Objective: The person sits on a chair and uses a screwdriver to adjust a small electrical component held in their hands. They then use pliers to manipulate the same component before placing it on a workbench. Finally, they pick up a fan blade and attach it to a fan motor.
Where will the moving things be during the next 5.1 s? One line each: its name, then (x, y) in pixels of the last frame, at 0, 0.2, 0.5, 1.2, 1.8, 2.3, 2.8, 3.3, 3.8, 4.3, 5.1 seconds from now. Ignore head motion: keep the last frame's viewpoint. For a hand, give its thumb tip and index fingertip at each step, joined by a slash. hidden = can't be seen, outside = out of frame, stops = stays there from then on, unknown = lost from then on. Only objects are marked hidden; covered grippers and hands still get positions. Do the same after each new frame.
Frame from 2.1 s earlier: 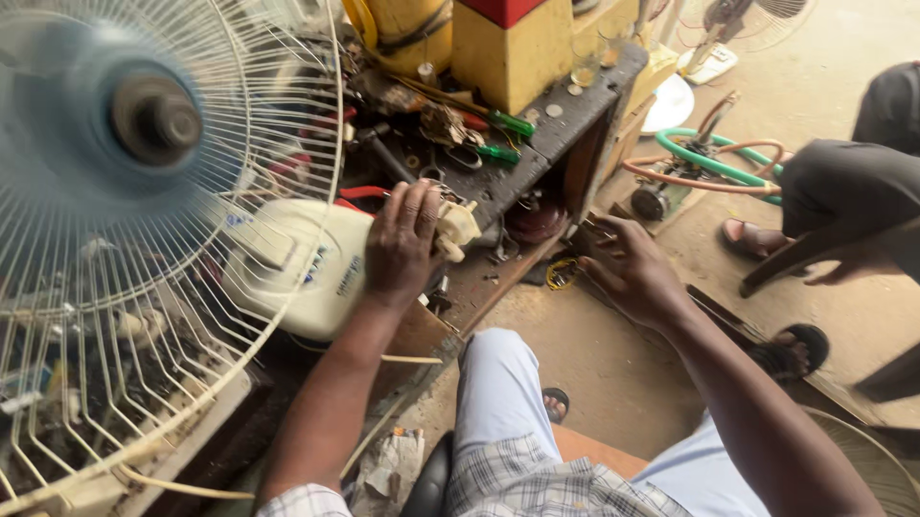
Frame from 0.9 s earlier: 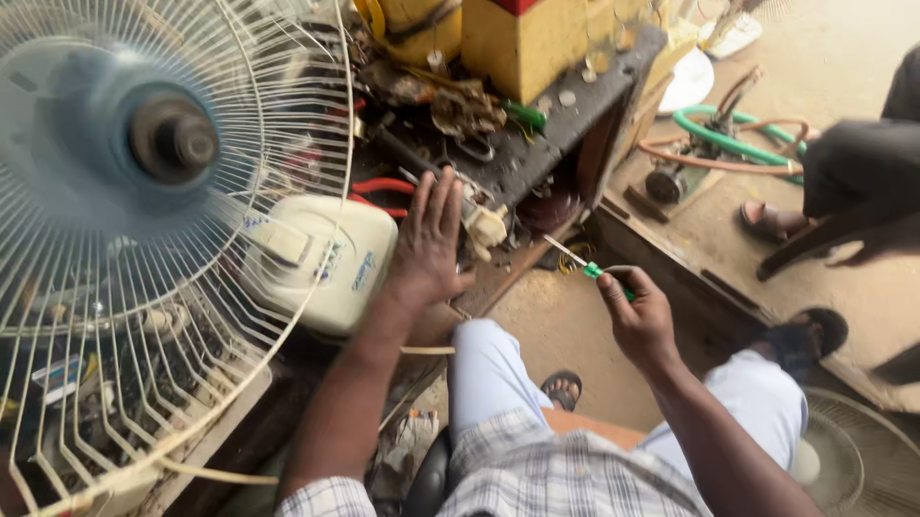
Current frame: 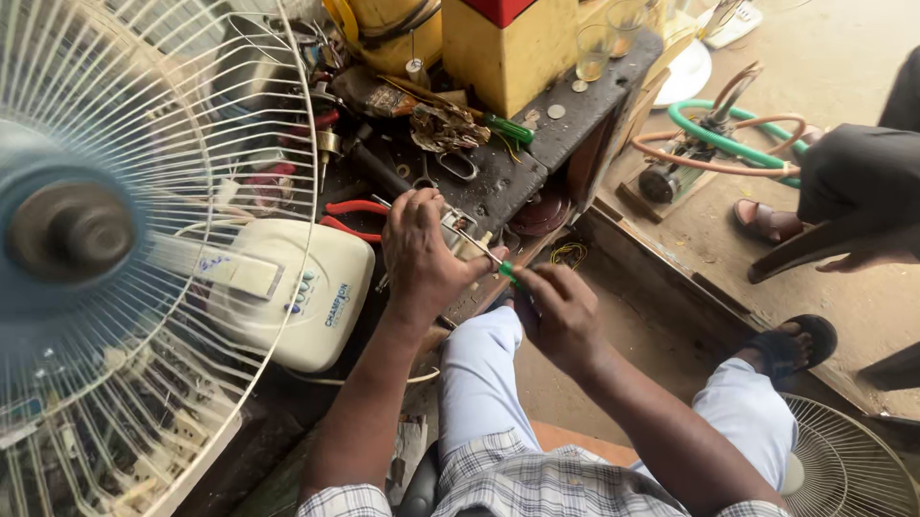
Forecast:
small fan motor with cream gearbox: (463, 237) (462, 233) (461, 233) (461, 238) (461, 236) (462, 236) (460, 236) (460, 241) (457, 244) (458, 246) (442, 248)
left hand: (503, 253)/(438, 198) (503, 252)/(444, 199) (500, 254)/(443, 196) (502, 252)/(442, 201) (496, 253)/(442, 202) (495, 254)/(442, 202) (495, 255)/(442, 203) (501, 256)/(442, 197) (501, 258)/(434, 202) (500, 265)/(431, 204) (483, 279)/(405, 207)
right hand: (513, 295)/(515, 269) (514, 290)/(513, 270) (511, 287)/(508, 262) (509, 280)/(512, 259) (506, 283)/(513, 256) (509, 280)/(514, 255) (511, 273)/(515, 252) (518, 262)/(522, 243) (509, 256)/(519, 249) (505, 265)/(509, 251) (503, 263)/(509, 251)

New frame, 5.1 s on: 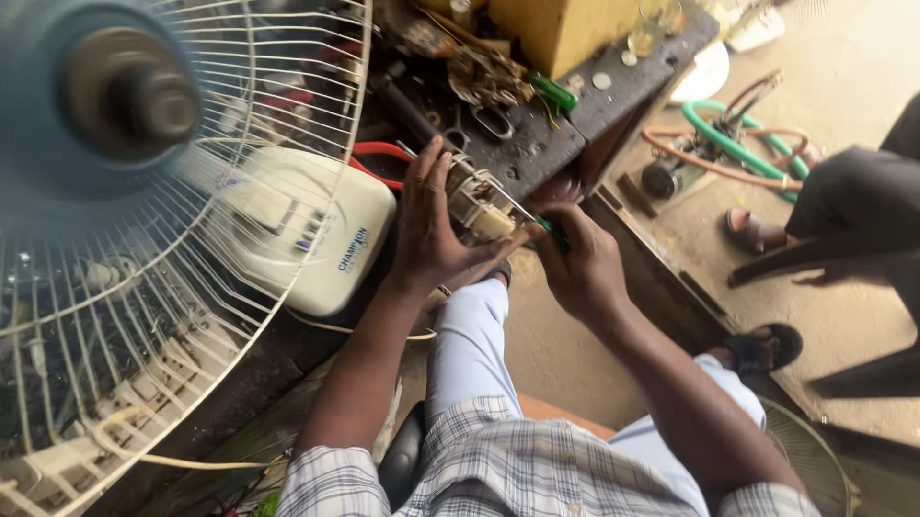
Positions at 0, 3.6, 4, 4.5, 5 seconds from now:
small fan motor with cream gearbox: (476, 201) hidden hidden (416, 71) (416, 71)
cream plastic fan guard ring: hidden hidden (722, 249) (568, 267) (667, 179)
left hand: (512, 240)/(445, 151) (486, 364)/(466, 318) (419, 277)/(354, 238) (407, 282)/(348, 252) (641, 233)/(580, 177)

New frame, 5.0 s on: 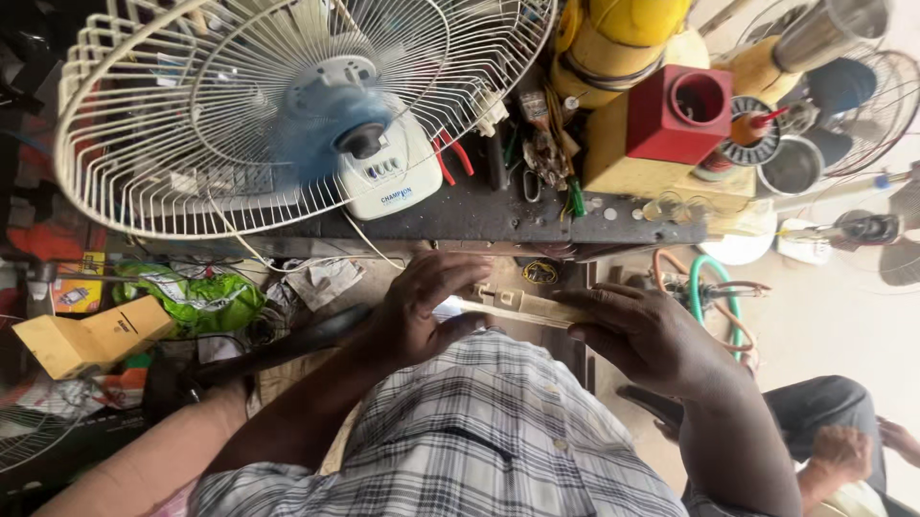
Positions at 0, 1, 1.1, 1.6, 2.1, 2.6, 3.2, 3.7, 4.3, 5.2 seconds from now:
cream plastic fan guard ring: (520, 307) (562, 333) (554, 299) (504, 220) (497, 165) (468, 157) (425, 179) (427, 176) (414, 157) (402, 108)
left hand: (483, 323)/(476, 268) (432, 312)/(430, 283) (393, 303)/(386, 271) (347, 291)/(332, 266) (308, 295)/(282, 277) (253, 287)/(260, 289) (245, 239)/(237, 234) (238, 238)/(238, 235) (234, 237)/(242, 241) (233, 224)/(236, 228)
right hand: (583, 335)/(567, 296) (668, 344)/(658, 289) (681, 291)/(683, 261) (640, 163)/(628, 165) (602, 131)/(585, 121) (581, 108)/(582, 86) (549, 92)/(538, 91) (574, 74)/(547, 73) (538, 83)/(536, 84) (528, 80)/(523, 80)

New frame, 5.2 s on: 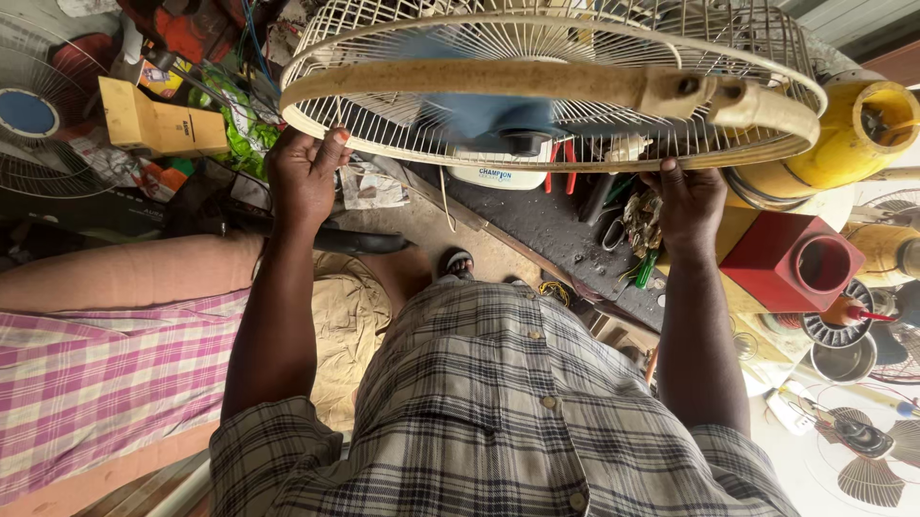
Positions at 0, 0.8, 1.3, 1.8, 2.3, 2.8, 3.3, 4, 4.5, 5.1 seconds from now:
cream plastic fan guard ring: (546, 118) (525, 118) (527, 123) (566, 110) (555, 108) (540, 108) (537, 106) (559, 104) (560, 104) (562, 121)
left hand: (343, 133)/(344, 136) (316, 131)/(287, 158) (314, 132)/(280, 157) (319, 122)/(293, 110) (307, 106)/(277, 77) (312, 94)/(274, 58) (337, 82)/(296, 48) (443, 72)/(430, 0) (451, 75)/(434, 11) (445, 103)/(433, 30)
right hand: (669, 157)/(665, 154) (727, 165)/(752, 142) (755, 162)/(779, 130) (790, 146)/(815, 119) (792, 152)/(832, 114) (775, 120)/(843, 74) (766, 115)/(808, 72) (734, 130)/(772, 76) (734, 132)/(770, 78) (733, 138)/(760, 89)

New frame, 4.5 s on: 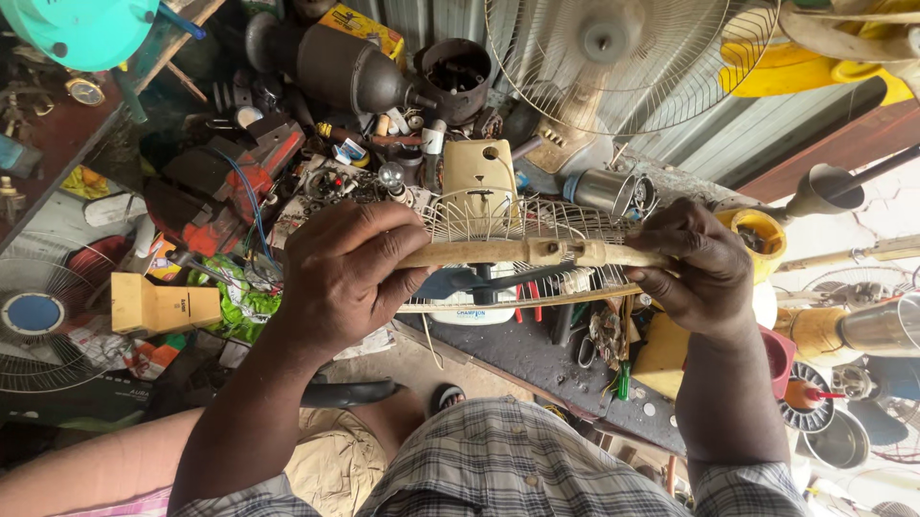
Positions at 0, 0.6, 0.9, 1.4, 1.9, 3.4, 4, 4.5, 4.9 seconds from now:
cream plastic fan guard ring: (510, 273) (514, 283) (514, 277) (528, 279) (501, 310) (490, 270) (504, 267) (497, 272) (493, 274)
left hand: (438, 266)/(424, 235) (434, 282)/(424, 244) (370, 279)/(354, 245) (336, 304)/(323, 297) (328, 325)/(332, 325) (319, 306)/(324, 313) (325, 312)/(328, 307) stops
right hand: (627, 274)/(636, 241) (629, 277)/(633, 247) (646, 261)/(666, 236) (597, 312)/(595, 308) (589, 308)/(585, 302) (581, 297)/(574, 299) stops

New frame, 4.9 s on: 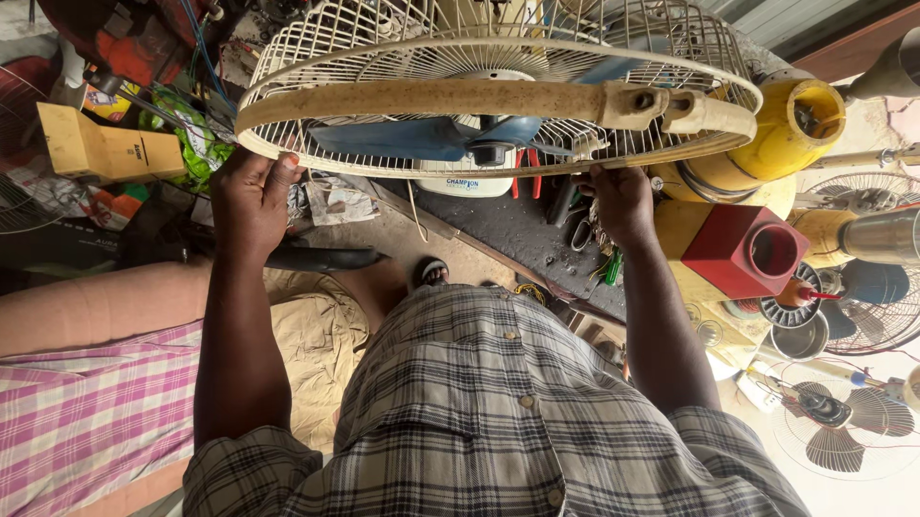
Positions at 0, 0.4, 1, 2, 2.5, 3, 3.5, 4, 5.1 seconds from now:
cream plastic fan guard ring: (496, 128) (471, 127) (521, 116) (486, 118) (507, 112) (493, 110) (501, 106) (496, 99) (493, 103)
left hand: (291, 157)/(290, 149) (270, 152)/(260, 152) (267, 141)/(251, 136) (259, 105)/(212, 80) (273, 103)/(224, 75) (312, 75)/(258, 13) (330, 51)/(291, 6) (393, 52)/outside (519, 79)/(406, 18)
right hand: (593, 165)/(583, 167) (662, 163)/(668, 153) (726, 148)/(762, 126) (717, 137)/(760, 93) (710, 108)/(752, 70) (695, 107)/(739, 73) (683, 93)/(718, 60) (691, 88)/(719, 57) (676, 83)/(705, 55)

